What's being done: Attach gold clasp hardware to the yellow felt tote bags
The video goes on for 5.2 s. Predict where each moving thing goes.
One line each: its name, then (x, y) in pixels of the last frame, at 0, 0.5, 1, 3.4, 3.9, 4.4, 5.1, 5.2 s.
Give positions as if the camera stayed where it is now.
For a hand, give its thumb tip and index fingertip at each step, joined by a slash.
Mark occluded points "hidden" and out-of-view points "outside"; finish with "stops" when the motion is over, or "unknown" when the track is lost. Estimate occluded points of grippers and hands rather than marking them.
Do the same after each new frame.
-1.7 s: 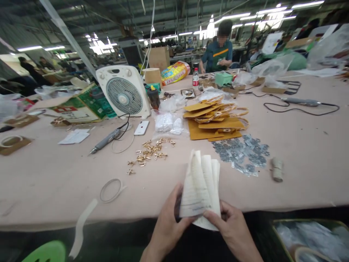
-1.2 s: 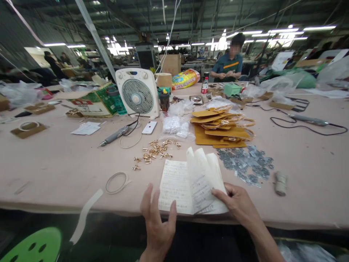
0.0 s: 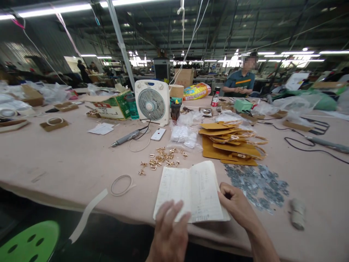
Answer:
black pen: hidden hidden (198, 181) hidden hidden (189, 238) (209, 174) (204, 172)
pen cap: hidden hidden hidden (117, 235) (66, 218) (121, 197) (203, 220) (203, 221)
left hand: (183, 226)/(189, 217) (210, 240)/(208, 213) (194, 232)/(193, 206) (115, 239)/(128, 250) (59, 218)/(80, 221) (126, 198)/(136, 202) (206, 226)/(201, 218) (205, 226)/(200, 219)
right hand: (213, 192)/(229, 202) (204, 187)/(216, 197) (227, 185)/(229, 186) (129, 252)/(125, 248) unknown

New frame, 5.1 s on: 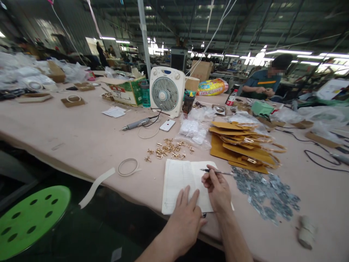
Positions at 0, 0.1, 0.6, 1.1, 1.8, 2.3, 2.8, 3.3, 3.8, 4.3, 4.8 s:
black pen: (216, 172) (210, 169) (206, 175) (206, 176) (206, 176) (206, 175) stops
right hand: (211, 171)/(208, 167) (205, 168)/(202, 170) (193, 174)/(194, 179) stops

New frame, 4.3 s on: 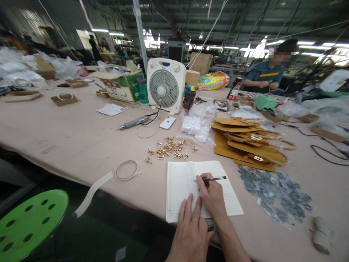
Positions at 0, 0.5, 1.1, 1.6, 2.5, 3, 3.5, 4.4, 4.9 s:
blue and white notebook: (200, 191) (200, 191) (200, 191) (200, 191) (200, 191) (200, 191) (202, 193) (205, 196) (224, 204)
black pen: (212, 178) (211, 178) (222, 181) (238, 212) (211, 240) (204, 230) (210, 170) (215, 168) hidden
pen cap: (210, 227) (210, 227) (209, 225) (183, 202) (189, 213) (191, 216) (206, 162) (210, 159) hidden
left hand: (212, 232)/(204, 222) (212, 232)/(204, 224) (210, 229)/(207, 225) (179, 199)/(187, 199) (187, 208)/(192, 208) (192, 217)/(197, 214) (186, 179)/(177, 170) (196, 195)/(199, 196) (191, 185)/(204, 183)
right hand: (198, 176)/(199, 182) (198, 177)/(199, 182) (207, 176)/(207, 180) (222, 198)/(220, 196) (217, 249)/(201, 223) unknown

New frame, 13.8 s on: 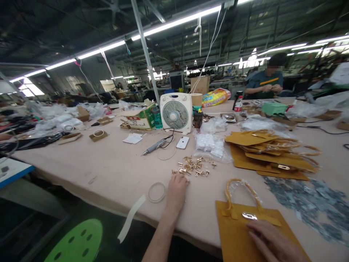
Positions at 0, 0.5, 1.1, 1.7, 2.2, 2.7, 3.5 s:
yellow felt tote bag panel: (256, 233) (270, 253) (270, 254) (270, 254) (258, 250) (266, 253) (271, 252)
gold metal clasp: hidden (225, 202) (253, 216) (256, 215) (265, 214) (258, 208) (236, 210)
left hand: (188, 182)/(188, 183) (221, 201)/(222, 206) (258, 232)/(258, 216) (251, 224)/(255, 216) (237, 216)/(230, 206) (223, 202)/(218, 196) (224, 206)/(225, 198)
right hand: (252, 237)/(245, 226) (247, 230)/(243, 214) (257, 220)/(250, 216) (260, 220)/(253, 216) (271, 215)/(266, 211) (261, 211)/(258, 208) (237, 212)/(236, 215)

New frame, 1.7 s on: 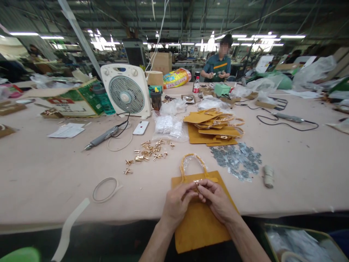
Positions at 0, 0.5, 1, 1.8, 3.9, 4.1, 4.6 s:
yellow felt tote bag panel: (203, 211) (197, 212) (202, 211) (204, 210) (189, 196) (192, 202) (192, 206)
gold metal clasp: (197, 183) (203, 180) (199, 177) (182, 185) (167, 184) (174, 185) (170, 186)
gold metal clasp: hidden hidden hidden hidden hidden (168, 146) (203, 175)
left hand: (193, 192)/(196, 185) (184, 189)/(179, 182) (172, 181)/(170, 176) (171, 185)/(175, 177) (151, 182)/(162, 173) (157, 180)/(165, 175) (177, 182)/(176, 170)
right hand: (199, 187)/(196, 185) (207, 181)/(205, 177) (200, 179)/(200, 177) (181, 187)/(183, 189) (151, 161)/(150, 159) (166, 151)/(164, 149) (207, 173)/(206, 174)

